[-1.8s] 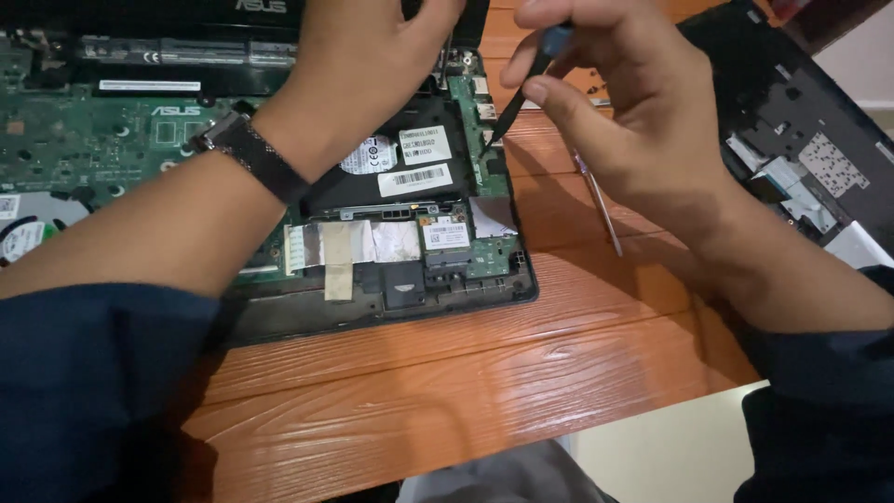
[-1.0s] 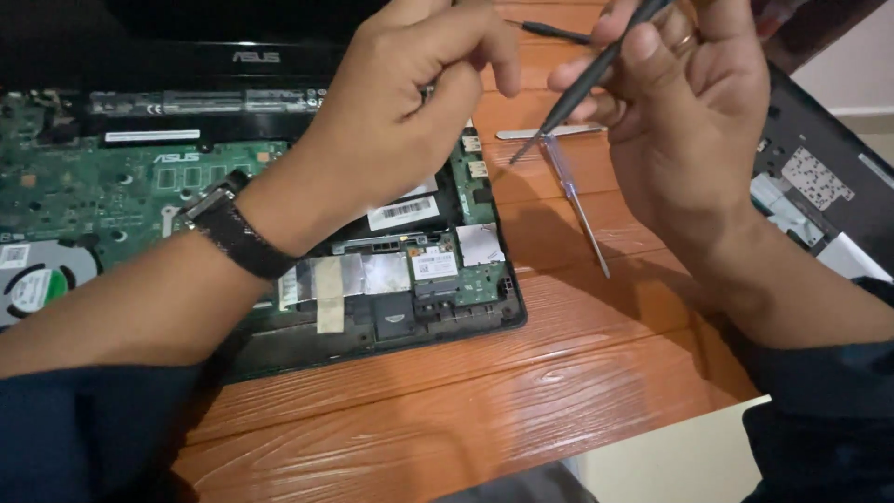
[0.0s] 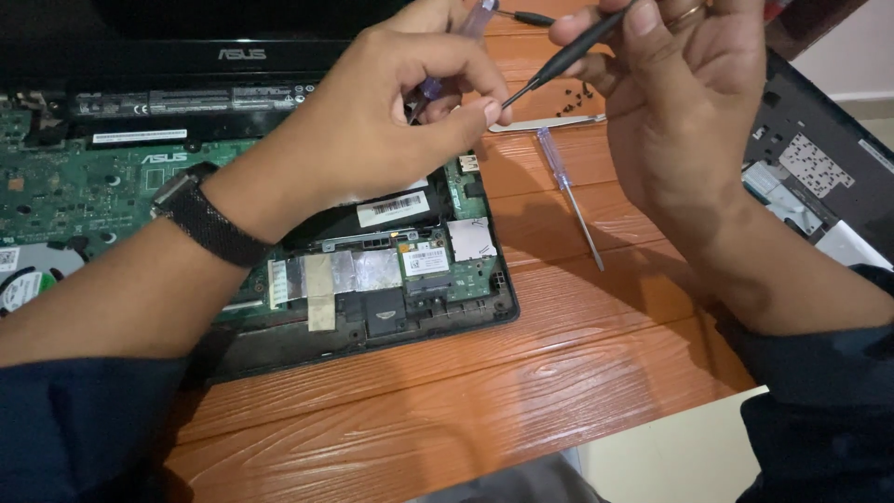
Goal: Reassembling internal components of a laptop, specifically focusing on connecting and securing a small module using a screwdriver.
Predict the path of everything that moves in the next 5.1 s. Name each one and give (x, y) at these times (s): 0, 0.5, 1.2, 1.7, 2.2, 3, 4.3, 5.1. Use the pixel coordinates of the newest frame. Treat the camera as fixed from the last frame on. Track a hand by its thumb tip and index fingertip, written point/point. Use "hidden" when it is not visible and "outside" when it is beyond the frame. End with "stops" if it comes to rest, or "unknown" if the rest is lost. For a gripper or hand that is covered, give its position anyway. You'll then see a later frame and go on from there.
black screwdriver with blue cap: (573, 53) (511, 121) (500, 115) (480, 115) (493, 104) (486, 116) (492, 111) (485, 120)
clear purple-handled screwdriver: (453, 59) (432, 58) (407, 57) (410, 59) (409, 55) (416, 54) (418, 38) (423, 40)
left hand: (496, 102)/(499, 119) outside/(409, 23) outside/(418, 22) (400, 5)/(420, 26) (402, 11)/(420, 22) (420, 20)/(424, 32) (448, 36)/(430, 38) (445, 33)/(434, 40)
right hand: (638, 12)/outside (517, 120)/(553, 54) (505, 115)/(531, 56) (469, 163)/(498, 58) (464, 155)/(517, 42) (478, 151)/(493, 68) (475, 155)/(508, 57) (473, 164)/(492, 74)

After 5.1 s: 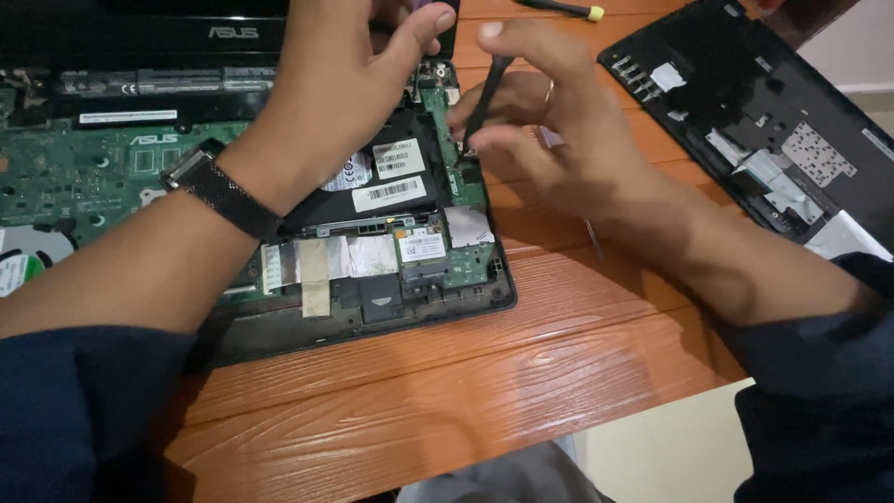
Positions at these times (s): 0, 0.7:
left hand: (445, 10)/(434, 18) (447, 12)/(424, 36)
right hand: (473, 147)/(492, 50) (483, 140)/(518, 38)

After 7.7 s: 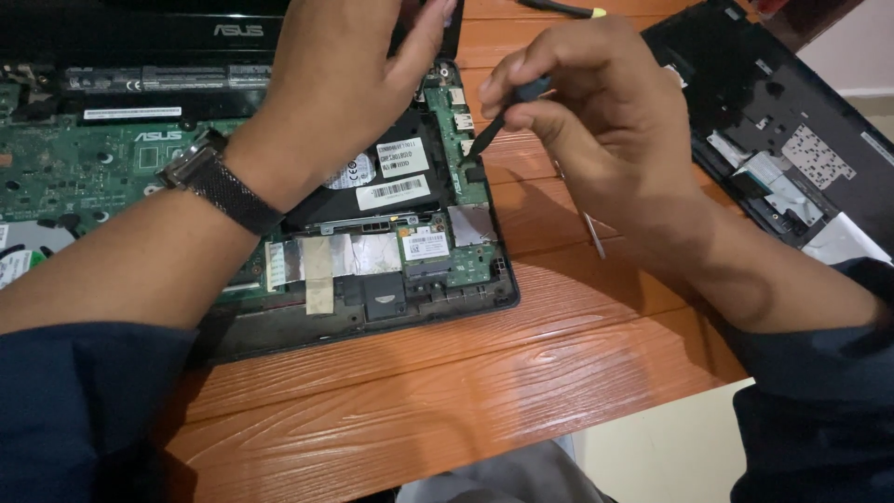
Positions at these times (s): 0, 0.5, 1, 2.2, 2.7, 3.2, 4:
right hand: (514, 103)/(527, 77) (523, 99)/(526, 79) (527, 96)/(536, 70) (507, 106)/(541, 47) (492, 118)/(537, 72) (501, 113)/(537, 62) (516, 100)/(508, 77)

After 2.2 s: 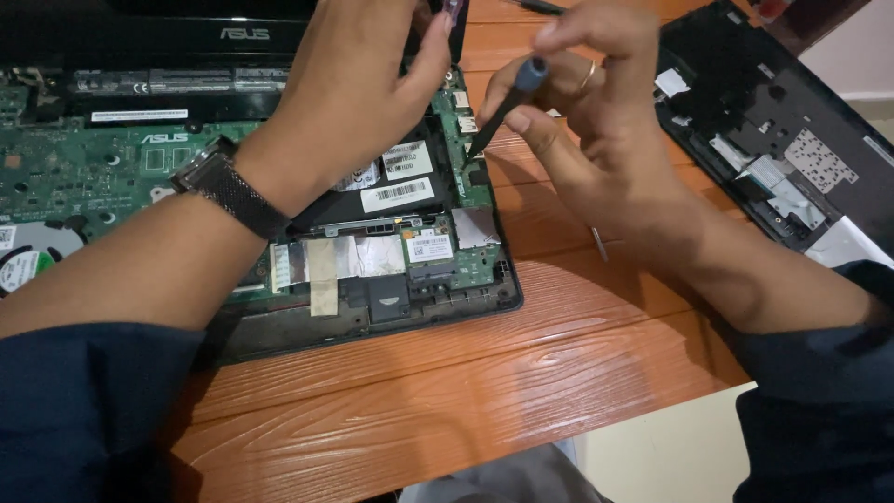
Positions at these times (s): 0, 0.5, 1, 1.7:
right hand: (511, 110)/(547, 53) (496, 122)/(542, 77) (505, 118)/(542, 67) (521, 105)/(513, 81)

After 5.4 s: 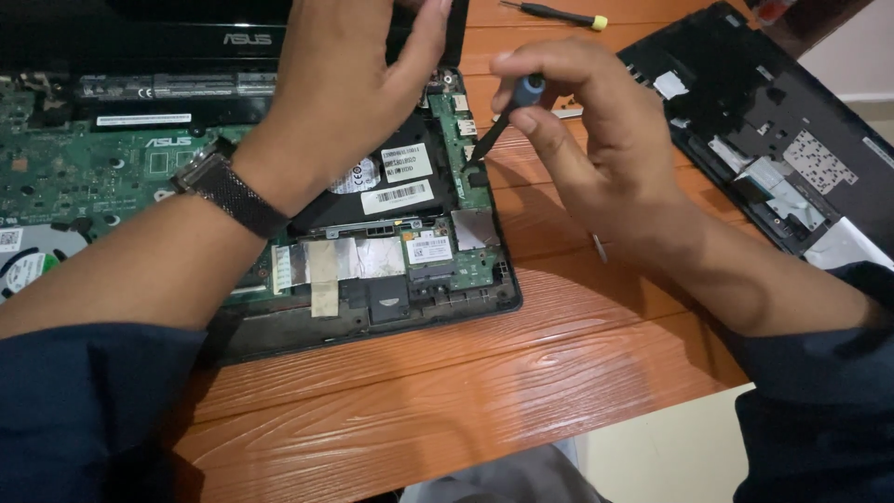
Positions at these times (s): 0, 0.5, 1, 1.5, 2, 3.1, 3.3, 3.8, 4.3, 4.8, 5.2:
clear purple-handled screwdriver: hidden hidden (443, 7) (450, 9) (451, 13) (460, 8) stops
right hand: (520, 105)/(506, 65) (499, 128)/(519, 86) (510, 115)/(504, 84) (482, 132)/(487, 90) (497, 128)/(531, 47) (500, 121)/(515, 78) (503, 120)/(507, 80) (496, 124)/(514, 75) (498, 122)/(513, 65) (499, 127)/(531, 51) (505, 125)/(507, 77)

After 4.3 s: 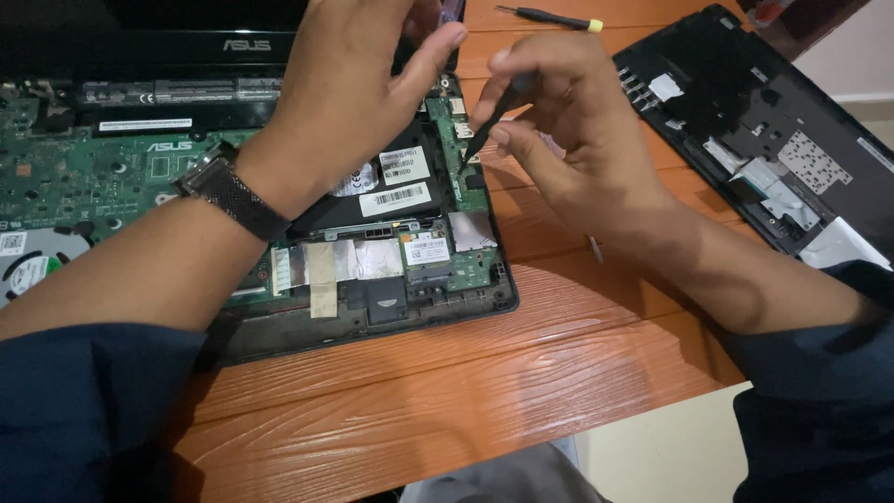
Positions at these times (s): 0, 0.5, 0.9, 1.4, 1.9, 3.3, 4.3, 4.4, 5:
black screwdriver with blue cap: (494, 119) (503, 112) (510, 111) (517, 121) (521, 115) (516, 74) (488, 137) (487, 141) (480, 158)
clear purple-handled screwdriver: (450, 17) (455, 19) (455, 20) (454, 28) (465, 40) (447, 32) (432, 98) (404, 106) (402, 132)
left hand: (457, 32)/(436, 18) (450, 34)/(454, 15) (455, 34)/(446, 17) (465, 45)/(446, 34) (461, 75)/(453, 66) (466, 78)/(465, 38) (438, 150)/(445, 82) (418, 156)/(426, 88) (411, 175)/(422, 122)
right hand: (493, 125)/(506, 69) (494, 130)/(524, 55) (500, 128)/(501, 81) (478, 148)/(488, 137) (467, 153)/(465, 143) (493, 115)/(500, 79) (477, 186)/(463, 158) (475, 188)/(461, 162) (470, 202)/(450, 176)

